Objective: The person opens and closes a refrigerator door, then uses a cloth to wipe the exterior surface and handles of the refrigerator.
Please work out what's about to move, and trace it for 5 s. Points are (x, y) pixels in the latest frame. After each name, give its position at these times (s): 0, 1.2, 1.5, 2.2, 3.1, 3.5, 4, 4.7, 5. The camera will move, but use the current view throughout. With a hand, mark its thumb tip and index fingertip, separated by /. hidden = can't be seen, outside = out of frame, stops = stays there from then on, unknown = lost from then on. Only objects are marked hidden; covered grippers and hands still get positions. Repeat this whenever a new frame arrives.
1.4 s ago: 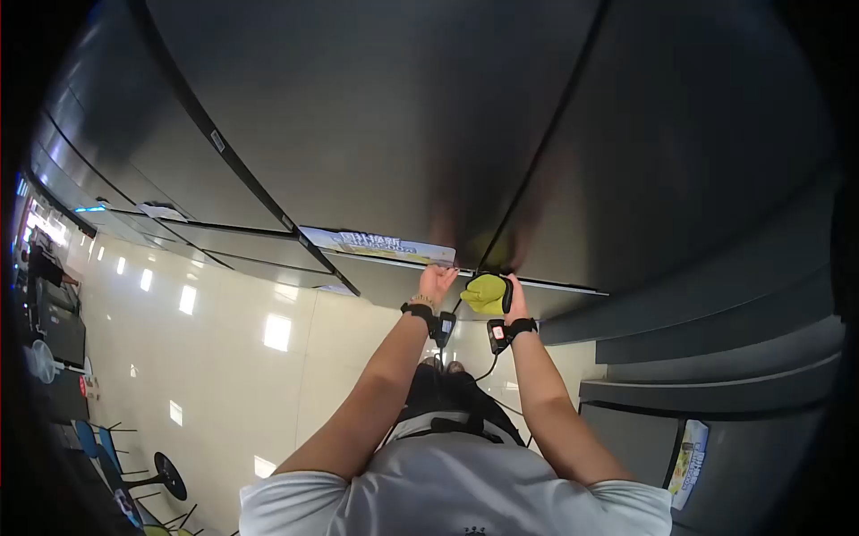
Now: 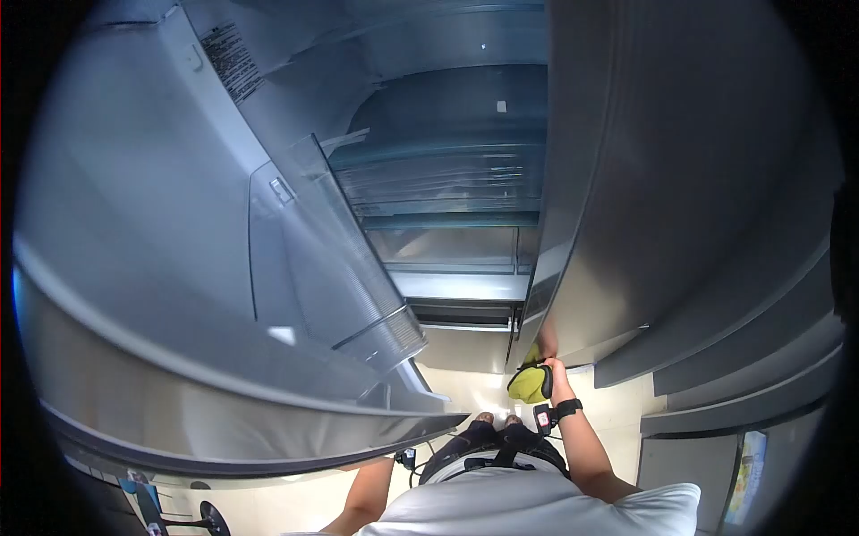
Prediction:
yellow and black cleaning cloth: (530, 383) (534, 356) (534, 344) outside outside outside outside outside outside
dark gray refrigerator door with sticker: (201, 281) (416, 231) (413, 232) (415, 250) stops
plain dark gray refrigerator door: (638, 188) (646, 248) (624, 234) (702, 247) stops
left hand: (417, 420)/(420, 421) (497, 336)/(491, 336) (498, 335)/(494, 338) (492, 364)/(499, 366) outside outside outside outside outside
right hand: (546, 359)/(538, 363) (550, 333)/(542, 337) (550, 321)/(543, 323) outside/(550, 532) outside outside outside outside outside

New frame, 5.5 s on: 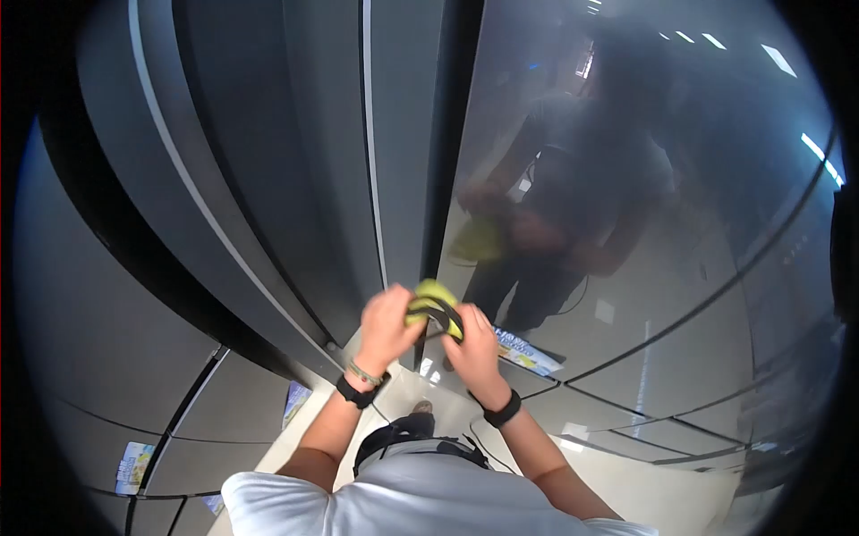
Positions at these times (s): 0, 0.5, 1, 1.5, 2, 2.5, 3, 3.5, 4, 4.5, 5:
yellow and black cleaning cloth: (434, 308) (389, 228) (517, 198) (544, 293) (527, 309) (465, 218) (508, 293) (556, 318) (333, 415) (183, 395) (122, 291)
left hand: (421, 315)/(411, 301) (390, 266)/(386, 239) (490, 224)/(495, 203) (510, 296)/(528, 288) (490, 310)/(511, 303) (441, 249)/(439, 217) (487, 329)/(495, 285) (537, 353)/(550, 318) (330, 421)/(316, 408) (176, 400)/(168, 394) (132, 311)/(119, 287)
right hand: (448, 332)/(452, 311) (410, 256)/(403, 220) (495, 235)/(496, 207) (539, 319)/(538, 294) (527, 330)/(523, 306) (457, 254)/(453, 218) (517, 332)/(501, 295) (554, 349)/(554, 324) (345, 419)/(324, 405) (184, 390)/(170, 384) (129, 310)/(117, 284)

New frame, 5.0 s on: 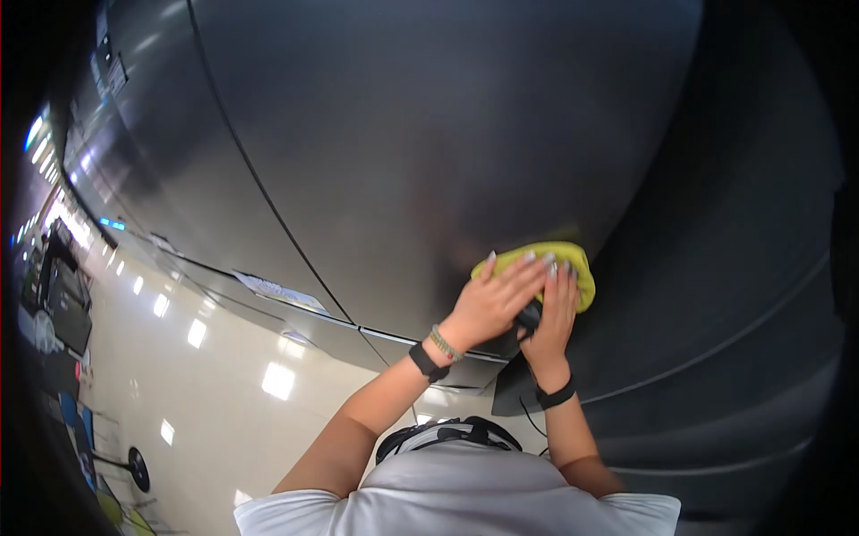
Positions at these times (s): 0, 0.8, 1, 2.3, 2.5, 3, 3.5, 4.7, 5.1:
yellow and black cleaning cloth: (540, 277) (380, 265) (333, 249) (359, 288) (357, 286) (367, 297) (352, 282) (424, 326) (316, 265)
left hand: (518, 301)/(544, 272) (362, 274)/(371, 259) (324, 258)/(329, 244) (349, 300)/(354, 282) (351, 304)/(358, 285) (361, 311)/(366, 294) (345, 312)/(348, 285) (401, 341)/(422, 327) (320, 290)/(304, 259)
right hand: (523, 305)/(549, 272) (352, 316)/(370, 267) (304, 277)/(310, 244) (342, 302)/(342, 279) (331, 304)/(339, 278) (352, 309)/(354, 290) (330, 304)/(326, 274) (413, 344)/(425, 326) (302, 284)/(290, 260)

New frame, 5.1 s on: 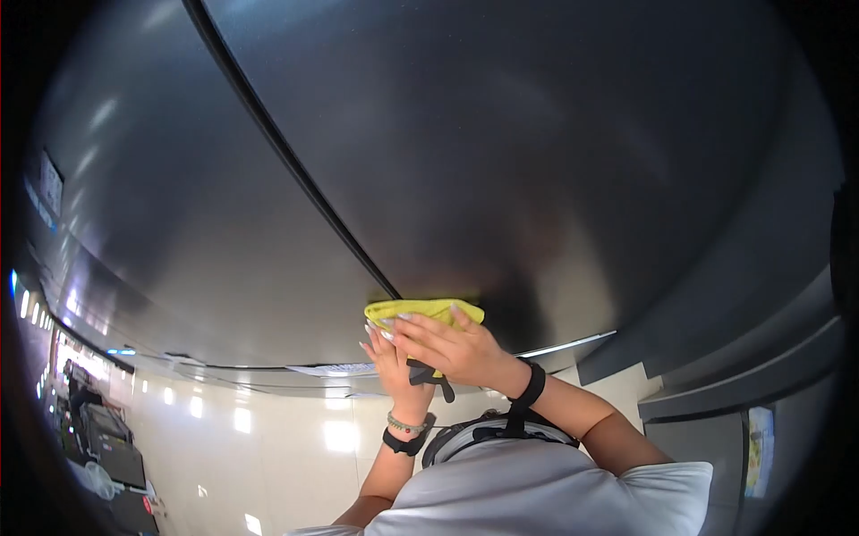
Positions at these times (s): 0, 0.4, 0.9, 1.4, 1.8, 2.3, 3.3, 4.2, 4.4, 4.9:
yellow and black cleaning cloth: (424, 324) (593, 224) (681, 264) (699, 250) (689, 251) (683, 275) (568, 298) (471, 306) (477, 324) (500, 302)
left hand: (432, 349)/(400, 323) (588, 264)/(574, 221) (685, 273)/(700, 245) (695, 278)/(707, 250) (682, 266)/(694, 250) (672, 293)/(688, 272) (533, 341)/(561, 309) (474, 333)/(451, 313) (476, 345)/(470, 331) (487, 318)/(491, 288)
right hand: (423, 353)/(400, 335) (600, 255)/(606, 222) (683, 262)/(682, 242) (705, 266)/(704, 236) (682, 262)/(681, 236) (688, 291)/(692, 255) (585, 311)/(594, 282) (487, 309)/(481, 281) (498, 325)/(492, 303) (514, 313)/(497, 290)

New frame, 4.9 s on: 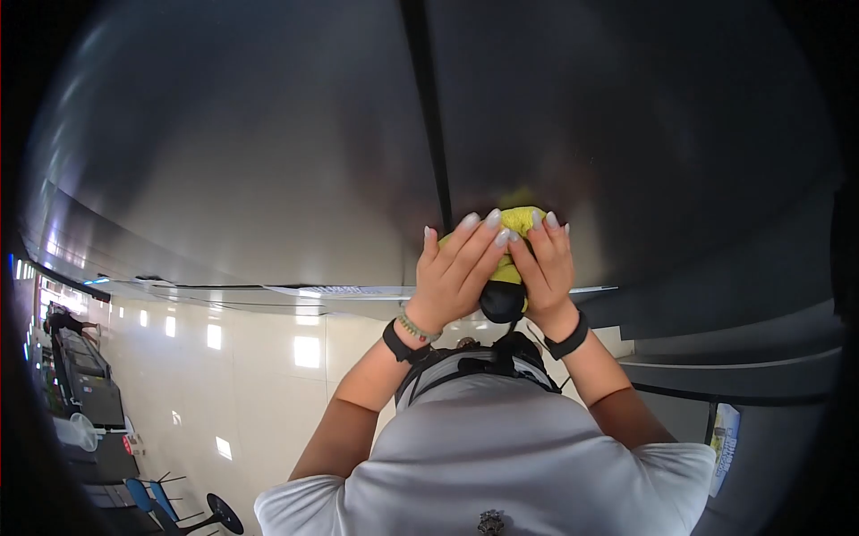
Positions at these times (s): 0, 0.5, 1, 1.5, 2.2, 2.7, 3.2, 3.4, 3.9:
yellow and black cleaning cloth: (506, 249) (490, 288) (478, 268) (494, 299) (526, 257) (513, 268) (474, 251) (442, 236) (446, 251)
left hand: (490, 263)/(501, 235) (472, 298)/(480, 281) (466, 287)/(472, 265) (471, 318)/(482, 296) (515, 378)/(510, 378) (323, 314)/(306, 303) (344, 305)/(323, 294) (363, 297)/(343, 283) (379, 301)/(348, 282)
right hand: (517, 262)/(507, 238) (500, 297)/(487, 281) (482, 280)/(473, 263) (501, 313)/(486, 293) (550, 267)/(564, 226) (524, 271)/(544, 236) (504, 254)/(487, 217) (452, 245)/(429, 206) (464, 257)/(440, 223)

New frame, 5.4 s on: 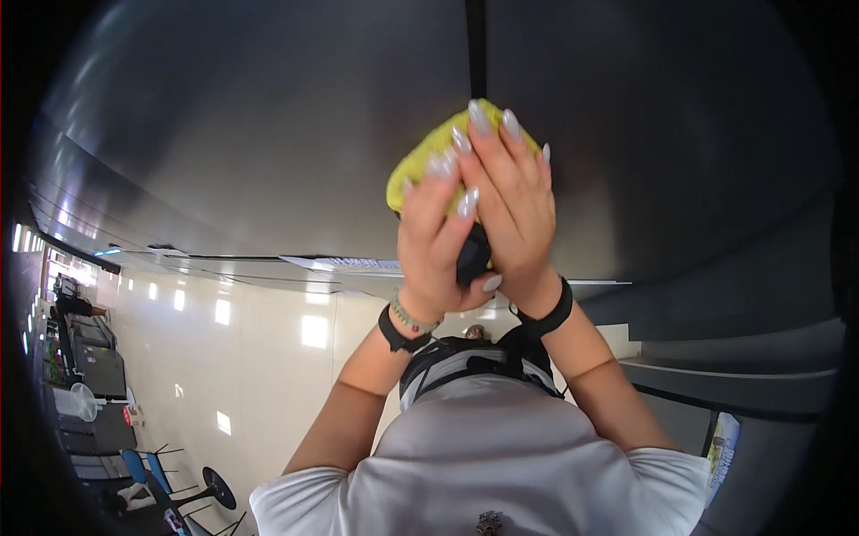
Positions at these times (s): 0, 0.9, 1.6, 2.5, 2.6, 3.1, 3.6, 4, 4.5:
yellow and black cleaning cloth: (454, 167) (494, 215) (565, 211) (611, 229) (589, 258) (732, 229) (658, 279) (574, 273) (560, 286)
left hand: (500, 274)/(472, 199) (508, 284)/(499, 237) (566, 261)/(585, 228) (585, 262)/(617, 233) (563, 282)/(587, 261) (703, 258)/(731, 229) (635, 296)/(658, 273) (550, 294)/(553, 262) (562, 310)/(546, 283)
right hand: (468, 194)/(457, 148) (500, 238)/(487, 217) (587, 224)/(595, 193) (623, 248)/(618, 226) (599, 272)/(595, 257) (739, 238)/(747, 223) (673, 290)/(672, 272) (603, 283)/(592, 264) (579, 293)/(569, 281)

